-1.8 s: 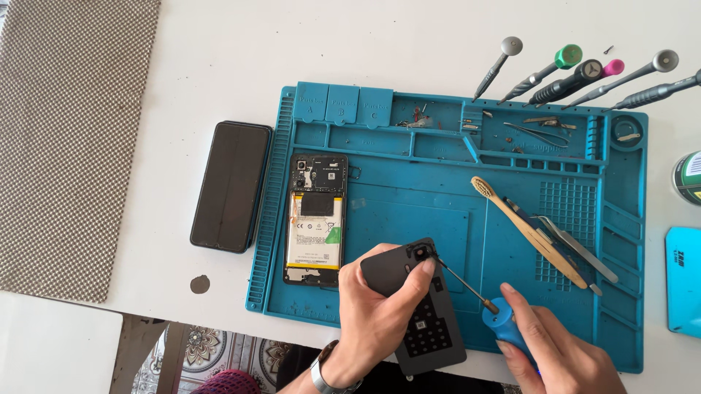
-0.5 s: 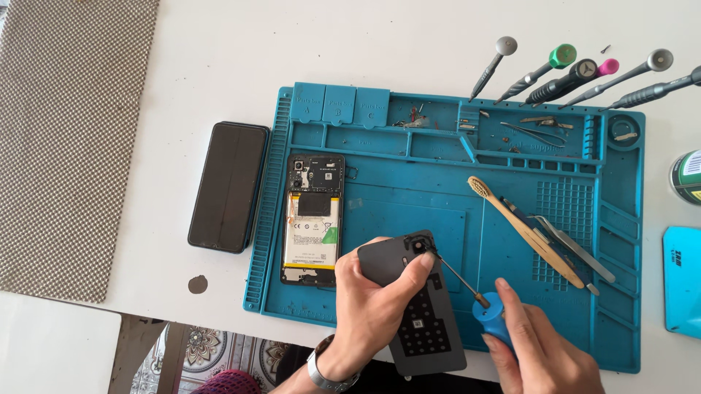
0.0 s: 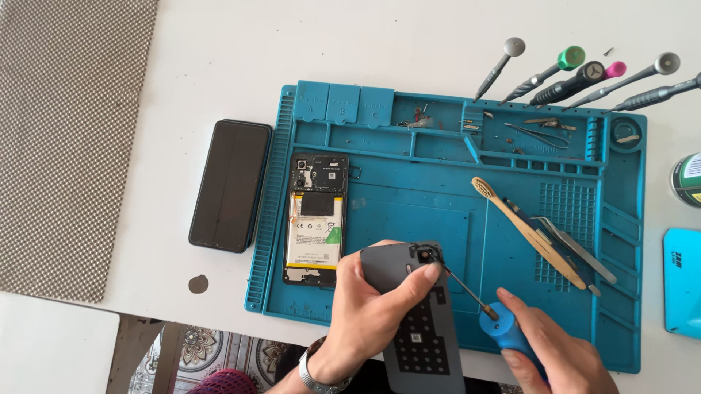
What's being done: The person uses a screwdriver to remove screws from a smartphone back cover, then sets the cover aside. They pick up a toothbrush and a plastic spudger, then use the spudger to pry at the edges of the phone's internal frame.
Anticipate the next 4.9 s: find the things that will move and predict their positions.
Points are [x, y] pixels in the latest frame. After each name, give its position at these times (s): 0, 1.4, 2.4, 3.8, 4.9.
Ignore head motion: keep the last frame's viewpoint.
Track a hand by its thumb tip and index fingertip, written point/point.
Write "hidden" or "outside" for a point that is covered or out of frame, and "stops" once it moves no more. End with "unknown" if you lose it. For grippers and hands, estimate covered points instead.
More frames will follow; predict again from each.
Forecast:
dark gray phone back cover: [416, 317] [417, 318] [391, 329] [397, 345] [367, 226]
blue electric screwdriver tool: [503, 327] [501, 321] [493, 324] [503, 304] [501, 329]
left hand: [436, 270]/[430, 271] [436, 276]/[426, 284] [423, 294]/[408, 300] [448, 338]/[427, 275] [425, 245]/[436, 239]
right hand: [508, 345]/[511, 291] [502, 336]/[508, 283] [495, 340]/[497, 284] [487, 339]/[496, 271] [503, 346]/[519, 291]

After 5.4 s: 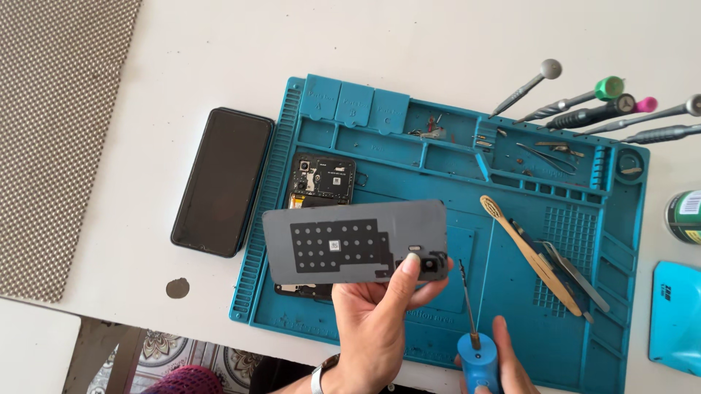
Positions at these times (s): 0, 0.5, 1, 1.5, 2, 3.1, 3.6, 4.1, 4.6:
dark gray phone back cover: [355, 243] [344, 252] [353, 249] [350, 251] [340, 254] [343, 245] [347, 239] [351, 238] [341, 265]
blue electric screwdriver tool: [478, 357] [473, 358] [471, 354] [462, 355] [458, 351] [455, 351] [467, 348] [478, 344] [468, 344]
left hand: [412, 262]/[424, 250] [430, 275]/[427, 258] [431, 279]/[432, 267] [433, 277]/[433, 270] [424, 279]/[426, 273] [422, 281]/[424, 272] [424, 276]/[423, 264] stops
right hand: [482, 371]/[491, 323] [474, 374]/[486, 320] [474, 374]/[487, 316] [462, 377]/[483, 324] [457, 372]/[477, 321] [463, 365]/[470, 323] [469, 367]/[488, 316] [480, 368]/[494, 308] [470, 362]/[489, 312]

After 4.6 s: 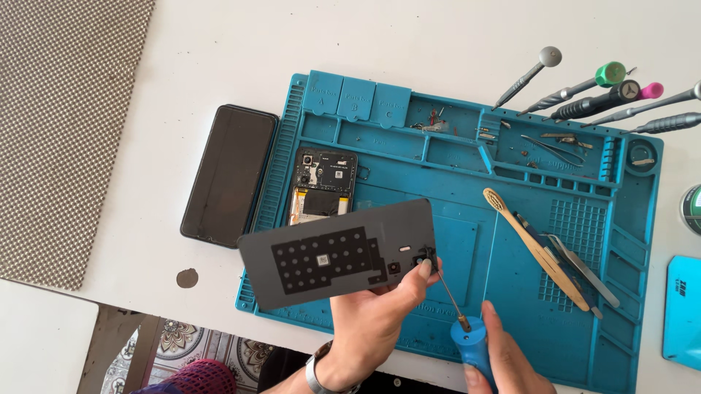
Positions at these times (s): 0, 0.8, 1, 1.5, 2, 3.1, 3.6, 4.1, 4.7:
dark gray phone back cover: [340, 254] [370, 262] [371, 262] [466, 279] [475, 267] stops
blue electric screwdriver tool: [471, 339] [482, 359] [487, 357] [578, 342] [510, 334] [440, 312] [457, 316] [459, 319] [459, 323]
silver curved tweezers: [588, 271] [588, 271] [588, 271] [588, 271] [588, 271] hidden [594, 259] [513, 276] [502, 264]
left hand: [425, 267]/[425, 258] [459, 294]/[456, 283] [459, 300]/[454, 285] [451, 359]/[437, 311] outside/[483, 291] [470, 346]/[458, 315] [455, 324]/[466, 318] [456, 333]/[471, 324] [457, 336]/[472, 328]
right hand: [474, 357]/[493, 307] [492, 377]/[495, 322] [507, 372]/[506, 318] [590, 352]/[609, 298] [491, 350]/[518, 300] [631, 282]/[619, 228] [600, 287]/[615, 263] [514, 286]/[517, 258] [515, 286]/[512, 253]

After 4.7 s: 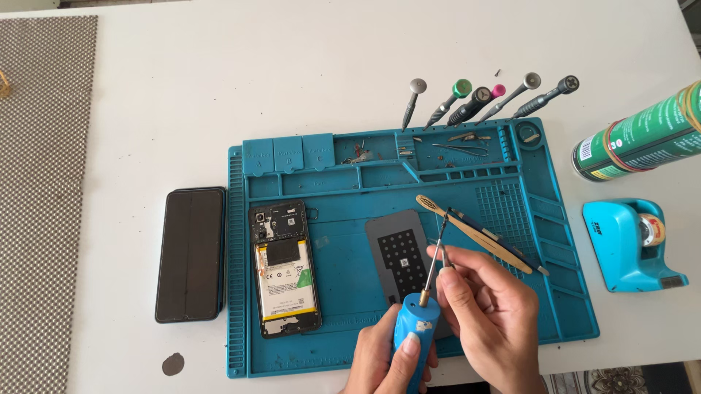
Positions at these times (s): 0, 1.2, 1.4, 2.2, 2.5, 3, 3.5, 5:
dark gray phone back cover: [403, 268] [403, 268] [403, 268] [403, 268] [403, 268] [403, 268] [403, 268] [416, 293]
blue electric screwdriver tool: [416, 324] [429, 345] [430, 347] [434, 356] [435, 358] [394, 352] [410, 328] [479, 271]
silver curved tweezers: [446, 260] [455, 270] [457, 271] [464, 269] [462, 267] [523, 219] hidden [515, 250]
left hand: [414, 334]/[432, 324] [424, 366]/[427, 337] [424, 368]/[430, 342] [437, 368]/[429, 354] [437, 371]/[433, 352] [381, 363]/[408, 338] [433, 370]/[416, 303] [410, 344]/[387, 304]
right hand: [446, 275]/[437, 249] [452, 279]/[442, 272] [455, 279]/[443, 272] [463, 277]/[454, 267] [461, 271]/[455, 267] [515, 217]/[522, 212] [495, 263]/[500, 224] [442, 285]/[453, 264]

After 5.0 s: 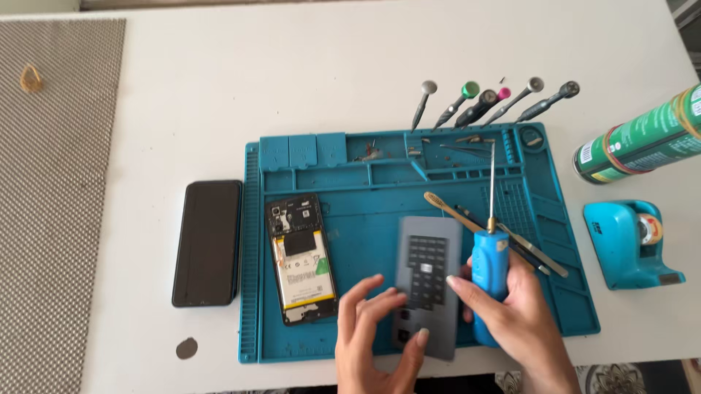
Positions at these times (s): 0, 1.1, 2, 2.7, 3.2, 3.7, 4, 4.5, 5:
dark gray phone back cover: [427, 285] [319, 223] [321, 212] [320, 218] [326, 216] [327, 215] [324, 233] [300, 244] [306, 240]
blue electric screwdriver tool: [490, 266] [460, 343] [446, 332] [458, 328] [459, 322] [465, 307] [472, 317] [459, 323] [458, 323]
left hand: [420, 334]/[398, 295] [343, 266]/[339, 230] [374, 271]/[348, 231] [381, 270]/[354, 240] [381, 269]/[357, 235] [379, 271]/[357, 236] [387, 272]/[360, 248] [365, 260]/[366, 254] [366, 261]/[361, 253]
right hand: [453, 279]/[464, 259] [454, 352]/[437, 307] [440, 354]/[426, 299] [458, 353]/[445, 298] [457, 347]/[442, 295] [467, 329]/[453, 279] [473, 341]/[454, 290] [464, 351]/[443, 303] [461, 350]/[440, 300]

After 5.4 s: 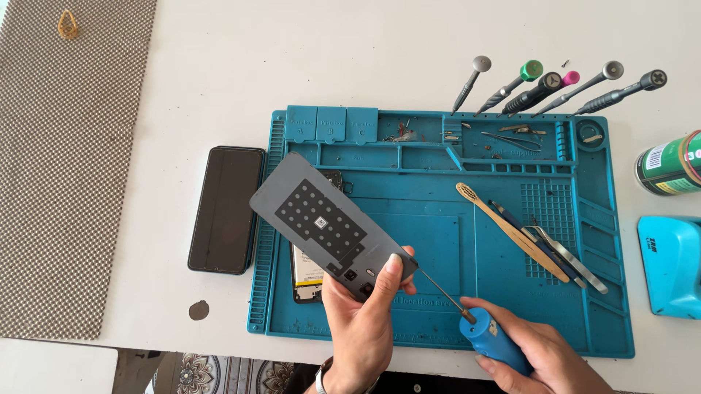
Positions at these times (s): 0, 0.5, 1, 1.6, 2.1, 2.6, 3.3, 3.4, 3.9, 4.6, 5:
dark gray phone back cover: [333, 230] [375, 230] [408, 257] [420, 264] [411, 265] [405, 295] [412, 304] [416, 311] [421, 306] [418, 329] [457, 335]
blue electric screwdriver tool: [485, 332] [508, 326] [535, 341] [552, 326] [573, 338] [555, 352] [551, 328] [557, 307] [576, 332] [554, 302] [531, 293]
left hand: [394, 259]/[394, 251] [425, 276]/[406, 249] [437, 293]/[435, 289] [443, 299]/[437, 303] [441, 302]/[441, 298] [435, 302]/[435, 285] [443, 307]/[437, 302] [445, 314]/[439, 303] [446, 306]/[442, 298] [444, 300]/[452, 305] [472, 346]/[464, 322]
right hand: [485, 359]/[469, 304] [513, 352]/[494, 296] [540, 373]/[513, 309] [557, 364]/[524, 296] [571, 366]/[543, 299] [561, 384]/[522, 315] [559, 361]/[522, 294] [556, 342]/[532, 278] [585, 368]/[547, 296] [561, 338]/[537, 272] [509, 324]/[520, 251]

